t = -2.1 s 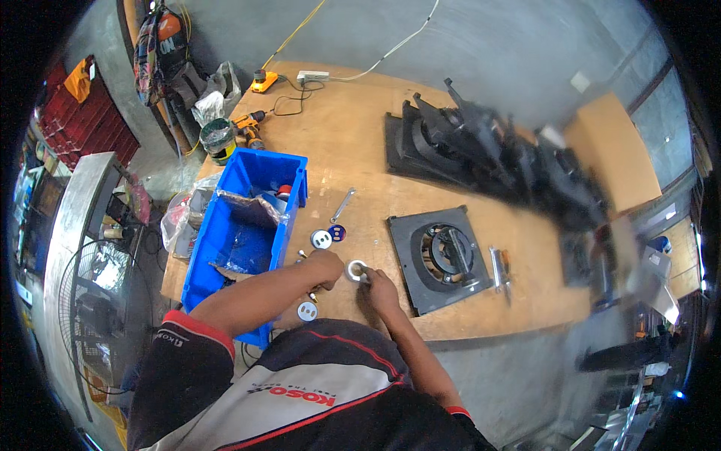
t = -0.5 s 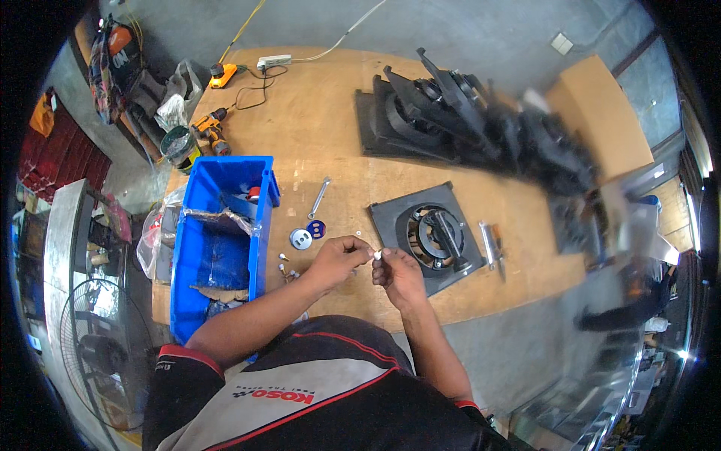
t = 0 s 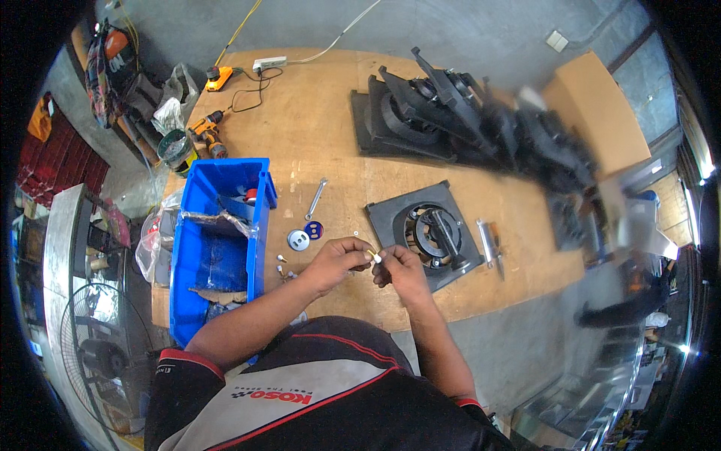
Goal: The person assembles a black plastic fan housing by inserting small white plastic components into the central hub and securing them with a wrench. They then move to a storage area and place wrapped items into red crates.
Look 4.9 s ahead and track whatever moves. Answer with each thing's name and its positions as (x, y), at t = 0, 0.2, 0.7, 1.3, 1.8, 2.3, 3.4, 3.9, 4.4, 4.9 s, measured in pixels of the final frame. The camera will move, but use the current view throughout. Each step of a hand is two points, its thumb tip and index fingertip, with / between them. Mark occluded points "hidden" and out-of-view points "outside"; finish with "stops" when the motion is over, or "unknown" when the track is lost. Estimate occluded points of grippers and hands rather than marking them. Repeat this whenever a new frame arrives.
white thread-seal tape roll: (339, 270) (339, 270) (339, 270) (339, 270) (339, 270) (339, 270) (381, 281) (376, 294) (380, 295) (393, 281)
small brass fitting with tube: (374, 257) (368, 250) (355, 236) (351, 224) (324, 211) (323, 199) (374, 265) (367, 278) (375, 275) (377, 275)
left hand: (368, 257)/(374, 255) (365, 250)/(369, 247) (352, 234)/(355, 231) (342, 221)/(348, 222) (316, 201)/(319, 207) (319, 191)/(317, 197) (371, 259)/(379, 266) (367, 291)/(377, 274) (372, 284)/(372, 275) (370, 276)/(366, 271)
right hand: (383, 252)/(378, 259) (374, 261)/(369, 271) (369, 266)/(366, 273) (370, 260)/(370, 257) (322, 271)/(316, 268) (322, 250)/(328, 238) (379, 308)/(373, 292) (381, 308)/(376, 278) (376, 304)/(380, 271) (381, 280)/(383, 272)

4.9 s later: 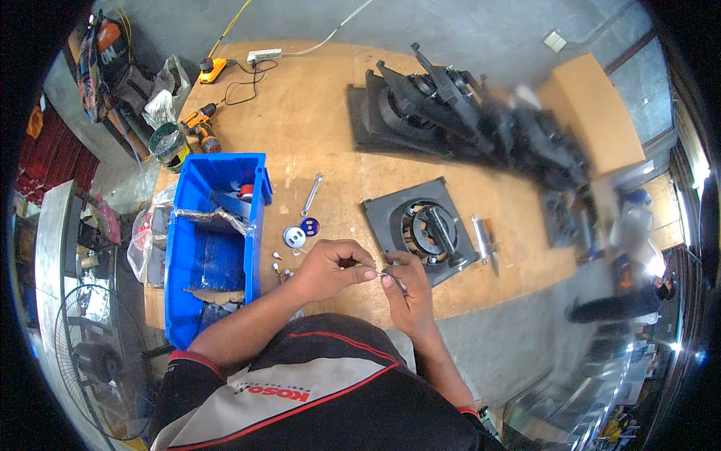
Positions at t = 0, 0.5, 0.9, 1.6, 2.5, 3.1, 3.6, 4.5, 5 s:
white thread-seal tape roll: (394, 280) (389, 270) (391, 272) (385, 274) (389, 286) (392, 250) (401, 249) (404, 241) (400, 239)
small brass fitting with tube: (379, 274) (375, 278) (379, 281) (376, 260) (376, 268) (376, 274) (377, 273) stops
left hand: (371, 275)/(368, 270) (372, 297)/(379, 264) (374, 290)/(381, 269) (374, 266)/(371, 256) (369, 284)/(378, 271) (375, 284)/(379, 278) (373, 280)/(379, 266) (382, 281)/(383, 269) (383, 277)/(377, 272)
right hand: (383, 279)/(385, 271) (382, 282)/(379, 274) (383, 285)/(379, 274) (376, 283)/(386, 269) (390, 314)/(377, 286) (395, 279)/(379, 243) (393, 272)/(391, 261) (398, 268)/(397, 253) (390, 269)/(393, 250)

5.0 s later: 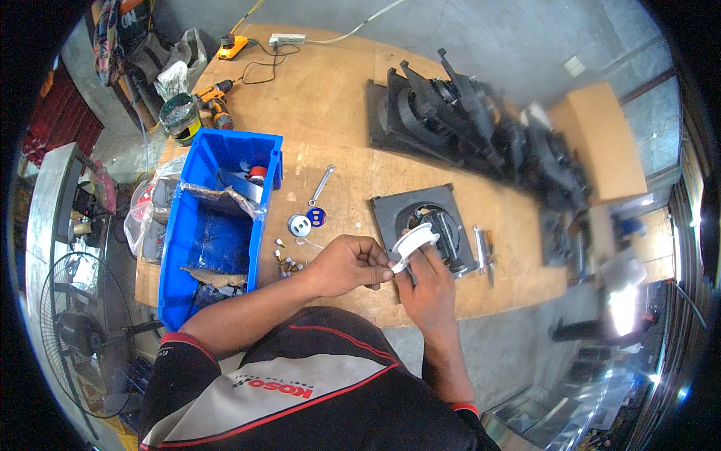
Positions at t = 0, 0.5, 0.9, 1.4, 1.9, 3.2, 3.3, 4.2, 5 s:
white thread-seal tape roll: (413, 240) (417, 242) (409, 244) (397, 237) (411, 234) (401, 263) (403, 263) (400, 251) (388, 249)
small brass fitting with tube: (390, 268) (390, 274) (388, 273) (385, 268) (387, 267) (382, 280) (384, 281) (382, 265) (372, 246)
left hand: (392, 276)/(386, 270) (386, 279)/(385, 272) (389, 280)/(382, 276) (389, 275)/(386, 269) (388, 274)/(388, 270) (383, 269)/(385, 274) (383, 277)/(386, 275) (379, 275)/(378, 262) (368, 247)/(361, 242)
right hand: (400, 268)/(405, 250) (398, 276)/(403, 248) (395, 275)/(401, 258) (395, 274)/(391, 240) (399, 272)/(401, 240) (397, 287)/(400, 272) (398, 287)/(401, 273) (390, 273)/(391, 262) (371, 266)/(380, 256)

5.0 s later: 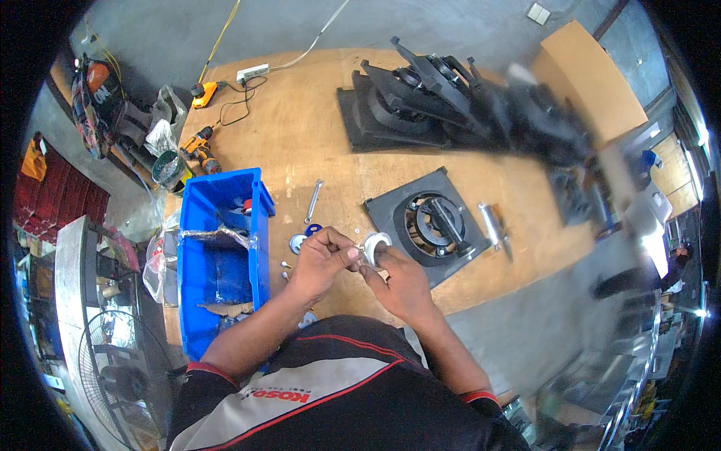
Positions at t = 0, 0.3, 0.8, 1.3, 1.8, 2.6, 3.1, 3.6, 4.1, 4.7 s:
white thread-seal tape roll: (376, 249) (370, 273) (388, 250) (377, 261) (388, 267) (380, 256) (375, 284) (391, 252) (388, 270) (379, 266)
small brass fitting with tube: (359, 249) (358, 247) (377, 274) (364, 261) (371, 260) (366, 268) (367, 257) (380, 282) (376, 265) (362, 266)
left hand: (355, 251)/(348, 248) (358, 252)/(351, 246) (375, 278)/(372, 269) (362, 261)/(362, 253) (367, 263)/(363, 258) (359, 269)/(358, 264) (364, 260)/(361, 256) (375, 283)/(375, 281) (375, 271)/(377, 250) (366, 274)/(361, 263)
right hand: (363, 269)/(371, 257) (366, 293)/(368, 285) (389, 278)/(373, 247) (385, 295)/(370, 264) (394, 302)/(376, 268) (387, 294)/(368, 260) (385, 323)/(360, 288) (400, 293)/(377, 245) (383, 280)/(380, 284) (369, 275)/(380, 275)

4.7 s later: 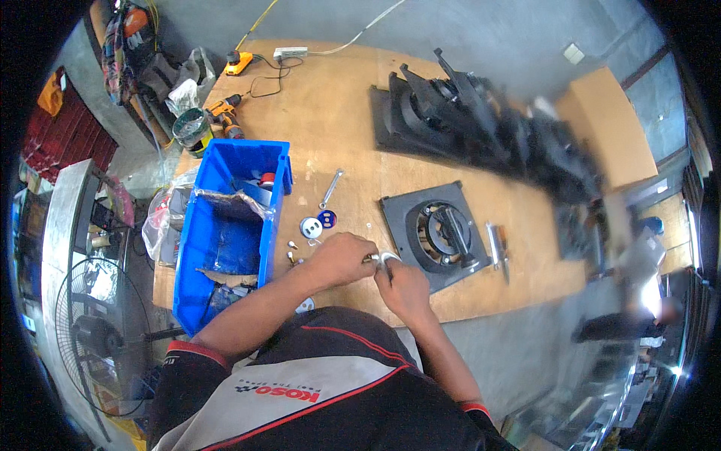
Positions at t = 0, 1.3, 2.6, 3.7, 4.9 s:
white thread-seal tape roll: (388, 262) (362, 267) stops
black square housing with round hub: (436, 235) (455, 242) (442, 380) (532, 289) (530, 281)
left hand: (374, 267)/(370, 255) (322, 235)/(307, 209) (543, 289)/(553, 281) (546, 298)/(557, 283) (549, 296)/(558, 278)
right hand: (378, 268)/(386, 270) (441, 243)/(446, 232) (432, 388)/(433, 384) (518, 250)/(517, 242) (536, 228)/(536, 221)

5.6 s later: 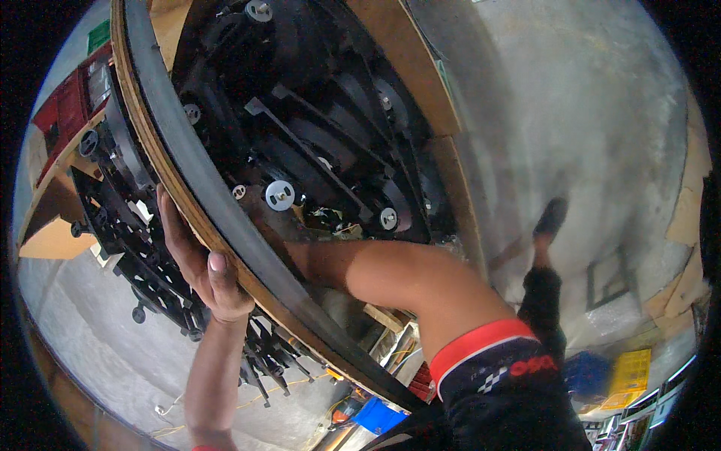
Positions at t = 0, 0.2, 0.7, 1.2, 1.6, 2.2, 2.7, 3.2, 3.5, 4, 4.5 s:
black square housing with round hub: (254, 175) (251, 192) hidden hidden hidden hidden hidden hidden hidden hidden hidden
black square housing with round hub: (250, 360) (250, 360) (250, 360) (250, 360) (250, 360) (248, 350) (244, 384) (342, 391) (351, 380) (343, 389) (343, 389)
left hand: (211, 260)/(166, 192) (205, 242)/(164, 188) (263, 202)/(192, 181) (361, 389)/(355, 379) (399, 402)/(395, 396) (403, 398)/(397, 394) (395, 392)/(390, 387) (399, 402)/(394, 399) (413, 406)/(406, 404) (402, 389)/(398, 387) (372, 436)/(373, 430)
right hand: (265, 253)/(260, 234) (295, 271)/(289, 252) (506, 322)/(511, 307) (480, 338)/(484, 321) (383, 380)/(380, 371) (237, 352)/(224, 340) (230, 387)/(229, 379) (330, 403)/(314, 390) (354, 383)/(332, 380) (367, 408)/(356, 405) (372, 436)/(367, 429)

